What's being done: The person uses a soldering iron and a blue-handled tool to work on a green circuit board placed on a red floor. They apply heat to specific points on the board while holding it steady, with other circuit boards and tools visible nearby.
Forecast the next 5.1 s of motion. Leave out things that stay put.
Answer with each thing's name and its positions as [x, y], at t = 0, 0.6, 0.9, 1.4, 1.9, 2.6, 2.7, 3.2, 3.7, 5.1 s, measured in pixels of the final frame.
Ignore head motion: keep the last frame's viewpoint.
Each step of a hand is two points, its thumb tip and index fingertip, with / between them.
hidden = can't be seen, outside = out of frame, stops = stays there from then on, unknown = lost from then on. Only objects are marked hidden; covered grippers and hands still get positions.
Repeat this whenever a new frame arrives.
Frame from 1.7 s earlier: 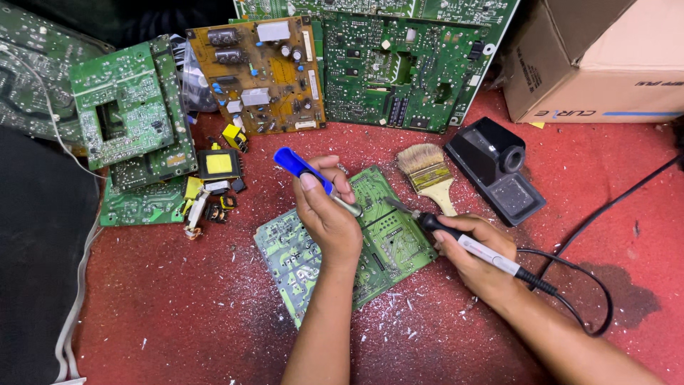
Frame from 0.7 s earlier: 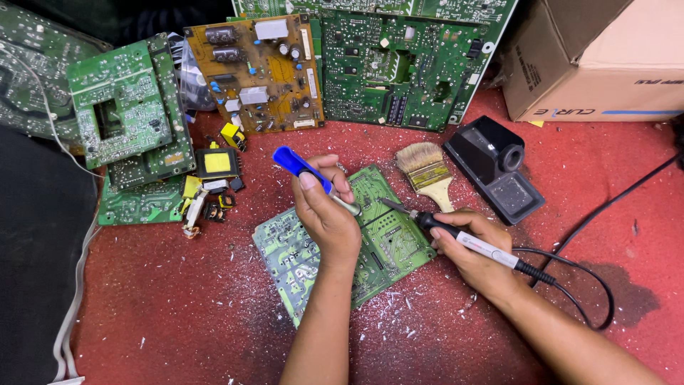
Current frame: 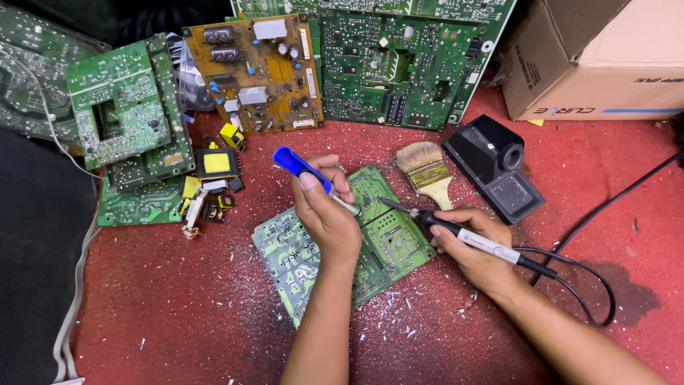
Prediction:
soldering iron: [465, 235] [465, 237] [463, 239] [451, 257] [449, 262] [444, 261] [444, 262] [442, 264] [442, 263] [451, 253]
right hand: [435, 230]/[441, 213] [436, 228]/[442, 209] [436, 230]/[441, 213] [422, 246]/[422, 231] [420, 256]/[419, 241] [418, 252]/[420, 237] [418, 252]/[420, 237] [416, 253]/[419, 240] [419, 252]/[425, 235] [425, 243]/[435, 229]

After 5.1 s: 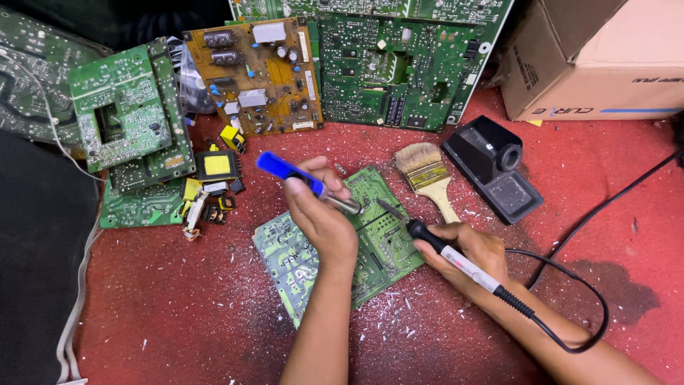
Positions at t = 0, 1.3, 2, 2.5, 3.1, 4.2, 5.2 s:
soldering iron: [450, 253] [492, 218] [492, 201] [477, 203] [481, 200] [474, 202] [471, 201]
blue-handled desoldering pump: [310, 184] [315, 172] [296, 199] [302, 191] [277, 165] [293, 185] [310, 161]
left hand: [293, 183]/[323, 159] [316, 168]/[322, 146] [257, 171]/[281, 134] [266, 176]/[269, 146] [278, 166]/[247, 128] [261, 178]/[287, 149] [323, 164]/[317, 130]
right hand: [424, 243]/[434, 229] [462, 209]/[466, 198] [470, 197]/[461, 188] [454, 200]/[447, 190] [459, 196]/[451, 185] [450, 201]/[443, 190] [442, 202]/[440, 193]

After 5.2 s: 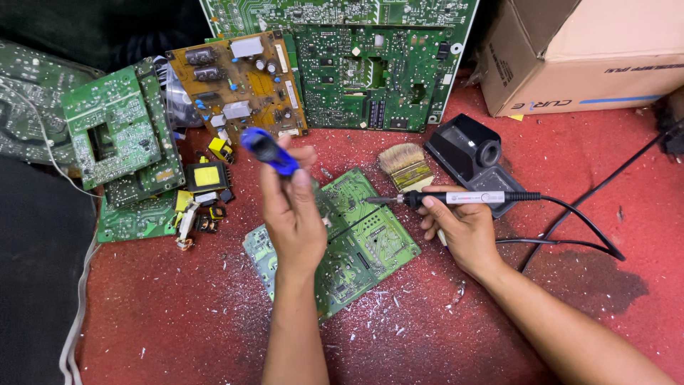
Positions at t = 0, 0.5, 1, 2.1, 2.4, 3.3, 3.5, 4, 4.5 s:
soldering iron: [453, 198] [453, 198] [454, 197] [472, 201] [467, 208] [472, 202] [478, 191] [456, 199] [455, 198]
blue-handled desoldering pump: [285, 168] [319, 197] [273, 183] [369, 210] [366, 217] [375, 213] [345, 196] [276, 187] [279, 186]
left hand: [297, 170]/[291, 138] [342, 200]/[328, 202] [264, 182]/[272, 163] [368, 227]/[374, 206] [378, 228]/[370, 221] [398, 195]/[380, 210] [363, 191]/[346, 195] [233, 183]/[286, 175] [239, 183]/[291, 173]
right hand: [425, 200]/[424, 191] [426, 200]/[424, 190] [426, 200]/[425, 189] [440, 210]/[446, 172] [432, 225]/[437, 192] [442, 201]/[445, 178] [459, 188]/[449, 165] [438, 196]/[424, 185] [437, 195]/[424, 187]

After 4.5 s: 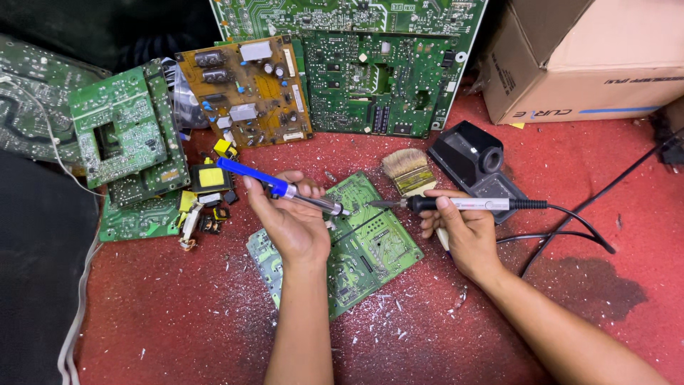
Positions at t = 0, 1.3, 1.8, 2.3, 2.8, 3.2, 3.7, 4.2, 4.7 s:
soldering iron: [457, 203] [450, 194] [445, 181] [444, 182] [446, 184] [445, 184] [445, 190] stops
blue-handled desoldering pump: [284, 188] [288, 188] [288, 190] [288, 189] [292, 187] [295, 184] [301, 183] [303, 185] [309, 181]
left hand: [245, 185]/[296, 176] [251, 183]/[299, 177] [249, 185]/[297, 179] [249, 184]/[298, 177] [253, 183]/[304, 176] [265, 183]/[301, 164] [291, 182]/[304, 164] [292, 183]/[304, 164] [302, 183]/[310, 161]
right hand: [440, 200]/[426, 192] [421, 196]/[417, 190] [419, 182]/[414, 183] [419, 182]/[414, 182] [420, 184]/[414, 184] [421, 184]/[413, 183] [421, 191]/[410, 190] stops

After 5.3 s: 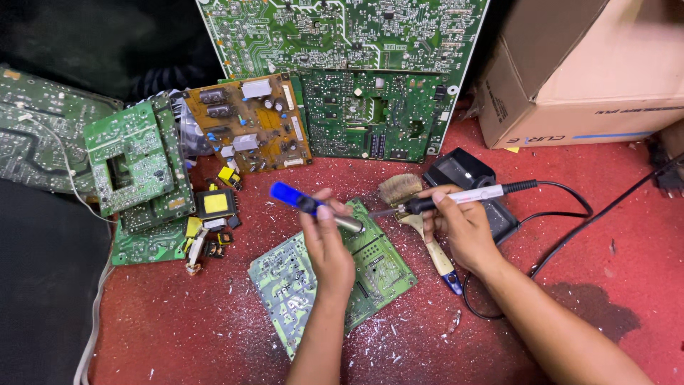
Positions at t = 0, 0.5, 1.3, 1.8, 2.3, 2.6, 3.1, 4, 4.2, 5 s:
soldering iron: [453, 199] [457, 211] [448, 224] [447, 223] [448, 223] [447, 219] [446, 222] [443, 227] stops
blue-handled desoldering pump: [320, 210] [278, 224] [273, 239] [301, 222] [302, 221] [303, 221] [304, 219] [299, 220] stops
left hand: [321, 212]/[330, 192] [242, 242]/[290, 207] [241, 226]/[252, 193] [277, 220]/[300, 199] [278, 220]/[305, 203] [280, 220]/[308, 203] [283, 218]/[312, 202] [274, 221]/[305, 202] [263, 226]/[294, 203] [268, 224]/[298, 203]
right hand: [435, 195]/[419, 194] [439, 208]/[422, 206] [431, 220]/[417, 217] [430, 220]/[416, 217] [430, 218]/[415, 216] [427, 216]/[415, 214] [426, 219]/[422, 215] [419, 226]/[415, 218] stops

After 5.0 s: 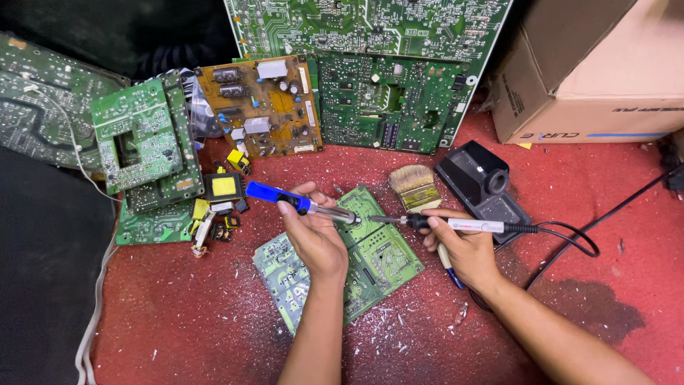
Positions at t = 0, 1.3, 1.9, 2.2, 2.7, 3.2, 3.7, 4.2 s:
soldering iron: [452, 224] [461, 219] [457, 239] [439, 289] [514, 256] [507, 256] [483, 228] [478, 232]
blue-handled desoldering pump: [306, 205] [314, 201] [266, 208] [243, 232] [278, 221] [308, 218] [333, 216] [336, 219]
light green circuit board: [339, 261] [339, 261] [339, 261] [339, 263] [356, 247] stops
left hand: [280, 207]/[310, 188] [312, 198]/[320, 183] [255, 207]/[268, 183] [170, 265]/[255, 238] [247, 208]/[245, 178] [275, 211]/[301, 190] [306, 210]/[338, 197] [308, 214]/[337, 200]
right hand: [428, 220]/[422, 212] [441, 211]/[433, 206] [428, 232]/[423, 211] [415, 289]/[410, 263] [490, 252]/[484, 222] [508, 251]/[479, 227] [457, 227]/[455, 220] [450, 230]/[449, 224]

